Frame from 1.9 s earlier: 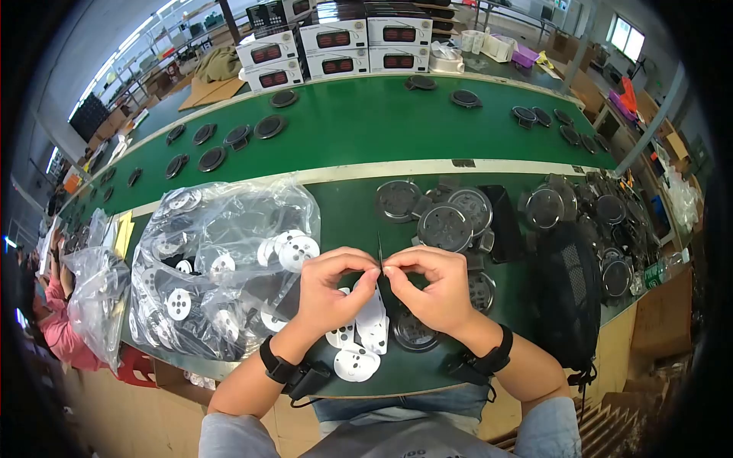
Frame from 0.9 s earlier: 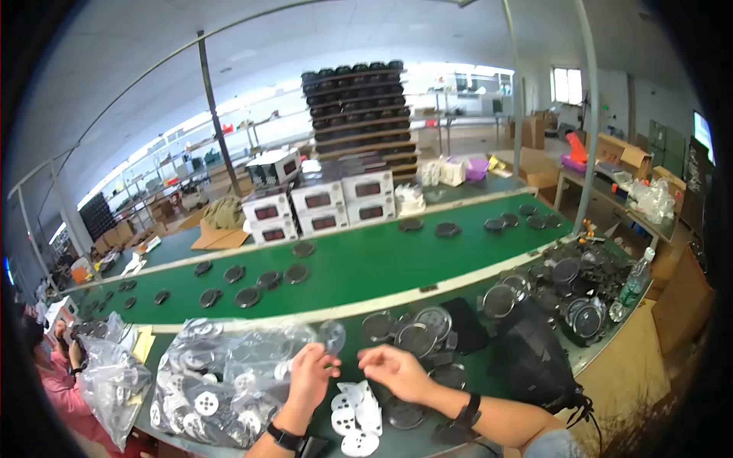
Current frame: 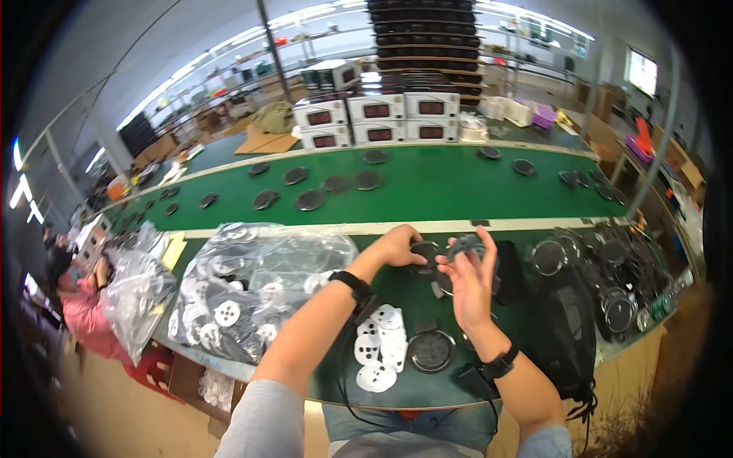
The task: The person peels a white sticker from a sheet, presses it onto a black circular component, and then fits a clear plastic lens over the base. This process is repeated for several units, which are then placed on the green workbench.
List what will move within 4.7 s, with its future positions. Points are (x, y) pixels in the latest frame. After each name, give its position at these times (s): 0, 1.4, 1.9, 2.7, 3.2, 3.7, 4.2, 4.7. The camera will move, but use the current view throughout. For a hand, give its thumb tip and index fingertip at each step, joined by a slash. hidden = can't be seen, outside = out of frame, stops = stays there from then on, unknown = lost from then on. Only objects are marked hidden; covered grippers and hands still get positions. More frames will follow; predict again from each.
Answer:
black round adhesive pad: (466, 250) (397, 256) (382, 261) (378, 264) (379, 265) (384, 283) (414, 207) (414, 207)
smoky round plastic lens: (424, 256) (388, 267) (386, 271) (376, 269) (384, 269) (387, 285) (414, 207) (414, 207)
left hand: (420, 266)/(418, 238) (384, 284)/(388, 263) (397, 301)/(397, 271) (399, 304)/(396, 268) (395, 297)/(393, 272) (388, 285)/(393, 282) (261, 292)/(254, 282) (250, 246)/(250, 242)
right hand: (459, 257)/(477, 229) (422, 285)/(420, 258) (416, 286)/(422, 256) (411, 292)/(422, 260) (405, 300)/(410, 282) (415, 284)/(417, 288) (427, 273)/(432, 250) (408, 295)/(405, 288)

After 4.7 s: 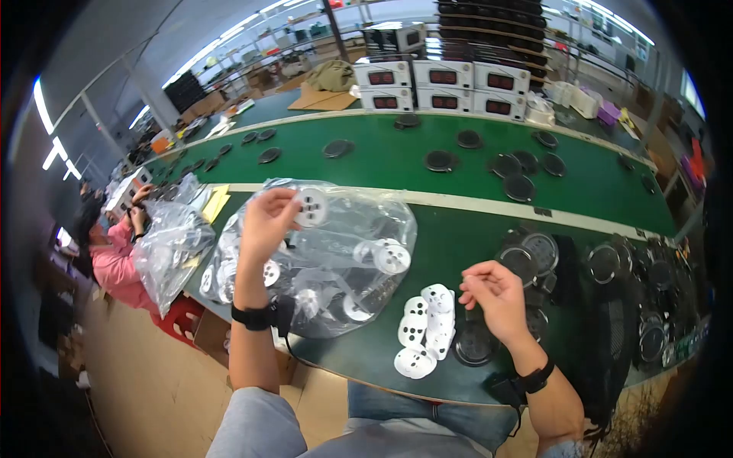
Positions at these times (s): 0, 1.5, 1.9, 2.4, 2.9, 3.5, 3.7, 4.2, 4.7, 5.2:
black round adhesive pad: (309, 207) (470, 266) (469, 270) (469, 267) (471, 269) (445, 267) (419, 226) (483, 264) (543, 242) (497, 262)
white sticker backing paper: (309, 207) (468, 266) (466, 271) (465, 268) (467, 270) (474, 267) (486, 266) (453, 322) hidden hidden
smoky round plastic lens: (474, 342) (474, 342) (474, 342) (474, 342) (474, 342) (474, 342) (474, 342) (474, 342) (492, 317) (467, 249)
left hand: (300, 205)/(301, 201) (455, 282)/(458, 277) (458, 284)/(459, 280) (459, 282)/(460, 279) (461, 285)/(461, 280) (430, 260)/(431, 263) (396, 226)/(400, 230) (460, 275)/(466, 283) (483, 309)/(483, 292) (449, 253)/(471, 257)
right hand: (469, 281)/(466, 271) (473, 286)/(476, 275) (476, 287)/(477, 278) (474, 288)/(476, 278) (476, 288)/(479, 281) (488, 279)/(495, 278) (490, 274)/(494, 272) (480, 286)/(503, 260) (558, 248)/(546, 231) (523, 265)/(497, 247)

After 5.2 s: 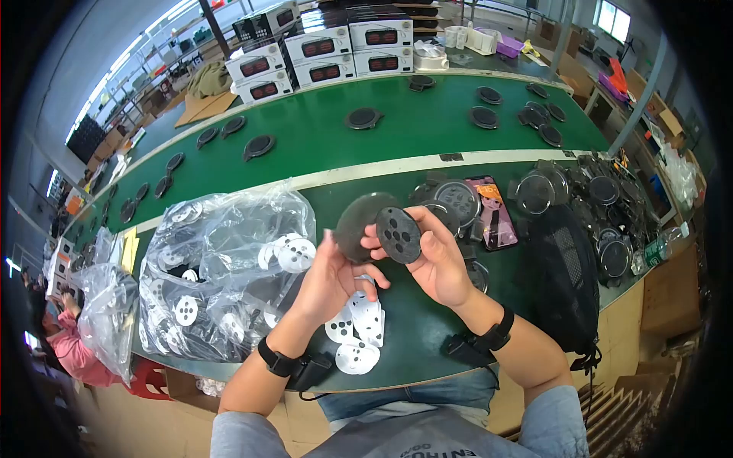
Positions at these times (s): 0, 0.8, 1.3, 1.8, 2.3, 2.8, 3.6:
black round adhesive pad: (397, 235) (380, 223) (377, 226) (375, 228) (370, 231) (367, 238) (377, 167)
smoky round plastic lens: (364, 226) (369, 246) (363, 237) (363, 238) (365, 233) (364, 238) (376, 167)
left hand: (344, 237)/(373, 232) (357, 257)/(355, 242) (366, 263)/(351, 237) (369, 267)/(353, 240) (364, 267)/(352, 238) (349, 254)/(344, 235) (334, 233)/(326, 215)
right hand: (430, 230)/(394, 216) (394, 240)/(397, 212) (389, 242)/(397, 214) (389, 243)/(396, 219) (376, 255)/(387, 222) (383, 246)/(378, 232) (409, 212)/(405, 195)

